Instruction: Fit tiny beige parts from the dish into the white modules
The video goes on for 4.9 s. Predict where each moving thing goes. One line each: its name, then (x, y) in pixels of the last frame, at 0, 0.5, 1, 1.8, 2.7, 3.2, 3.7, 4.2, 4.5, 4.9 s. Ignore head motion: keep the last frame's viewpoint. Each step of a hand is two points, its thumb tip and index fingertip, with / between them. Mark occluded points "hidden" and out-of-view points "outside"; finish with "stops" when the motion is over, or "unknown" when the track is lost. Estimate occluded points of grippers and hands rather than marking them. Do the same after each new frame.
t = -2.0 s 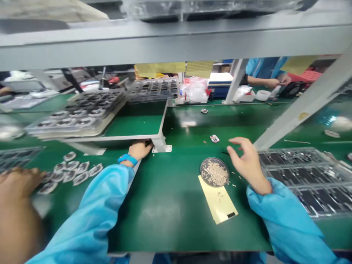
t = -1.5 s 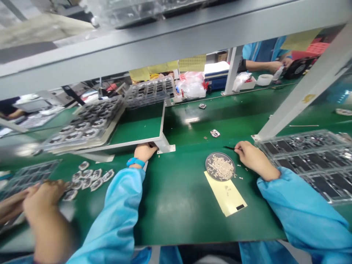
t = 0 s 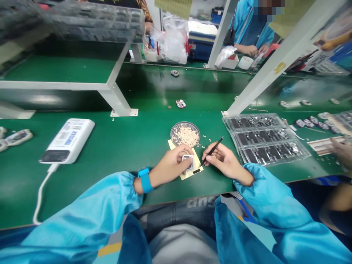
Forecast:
black tweezers: (212, 150) (213, 151) (219, 155) (218, 158) (217, 152) (217, 152) (268, 148) (258, 114) (262, 115) (207, 142)
white module: (188, 161) (189, 164) (189, 164) (189, 162) (191, 162) (190, 161) (188, 159) (177, 153) (175, 153) (171, 142)
left hand: (194, 160)/(192, 156) (193, 163)/(193, 159) (193, 162)/(193, 157) (192, 161)/(192, 155) (193, 158)/(196, 153) (192, 157)/(196, 152) (192, 158)/(189, 151) (186, 152)/(183, 148) (182, 146)/(179, 148) (168, 136)/(175, 136)
right hand: (207, 158)/(207, 154) (208, 158)/(208, 154) (208, 160)/(211, 155) (205, 162)/(206, 158) (206, 158)/(210, 153) (206, 159)/(209, 154) (269, 137)/(258, 142) (253, 119)/(256, 118) (258, 120)/(262, 114) (200, 140)/(197, 136)

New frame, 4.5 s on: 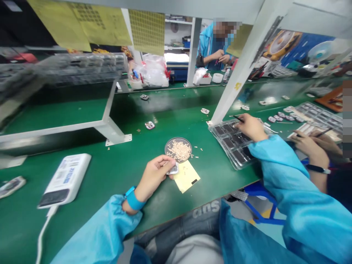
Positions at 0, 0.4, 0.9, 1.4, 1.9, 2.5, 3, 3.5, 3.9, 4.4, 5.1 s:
black tweezers: (240, 120) (196, 153) (184, 147) (184, 148) (186, 148) (184, 150) (183, 147) (184, 148) (181, 156) (187, 141) (185, 145)
white module: (172, 168) (164, 159) (166, 155) (167, 154) (169, 154) (169, 154) (173, 152) (170, 154) (169, 156) (170, 139) (174, 144)
left hand: (177, 161)/(175, 163) (164, 154)/(169, 152) (173, 162)/(169, 147) (173, 162)/(170, 148) (173, 161)/(170, 149) (174, 160)/(172, 150) (174, 158)/(167, 145) (172, 159)/(165, 146) (171, 160)/(167, 147) (167, 144)/(166, 132) (174, 151)/(175, 138)
right hand: (238, 124)/(240, 118) (191, 153)/(188, 150) (174, 157)/(176, 158) (174, 154)/(179, 159) (174, 156)/(178, 154) (173, 158)/(175, 150) (170, 155)/(176, 155) (176, 154)/(176, 152) (177, 159)/(174, 157) (182, 144)/(181, 143) (181, 148)/(179, 146)

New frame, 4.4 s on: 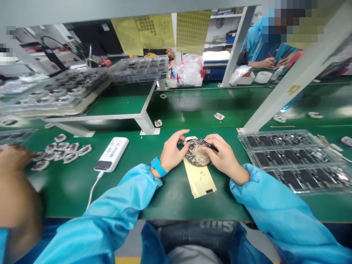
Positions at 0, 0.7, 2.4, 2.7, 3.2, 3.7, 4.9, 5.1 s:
black tweezers: (210, 146) (206, 150) (211, 170) (210, 170) (214, 169) (209, 170) (214, 164) (214, 165)
white module: (192, 141) (195, 147) (175, 128) stops
white module: (158, 123) (158, 123) (177, 137) (190, 178) (191, 178) (192, 178) (189, 179) (189, 179)
left hand: (188, 144)/(190, 132) (194, 153)/(197, 141) (178, 134)/(180, 133) (195, 174)/(202, 172) stops
right hand: (204, 148)/(203, 147) (202, 151)/(200, 149) (207, 183)/(206, 179) (204, 183)/(205, 180) (206, 183)/(207, 180) (204, 185)/(204, 179) (204, 174)/(202, 171) (204, 174)/(202, 171)

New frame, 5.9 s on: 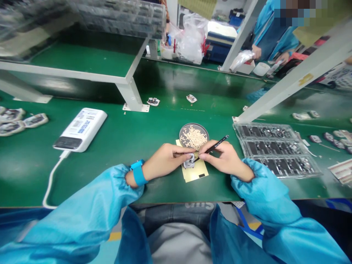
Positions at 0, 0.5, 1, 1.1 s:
black tweezers: (212, 147) (215, 147) (279, 128) (274, 129)
white module: (189, 161) (189, 157) (183, 149) (182, 149)
left hand: (193, 157)/(197, 151) (192, 154)/(194, 149) (191, 156)/(188, 142) (191, 154)/(189, 144)
right hand: (199, 157)/(200, 155) (211, 157)/(209, 154) (272, 130)/(272, 129) (267, 132)/(269, 131)

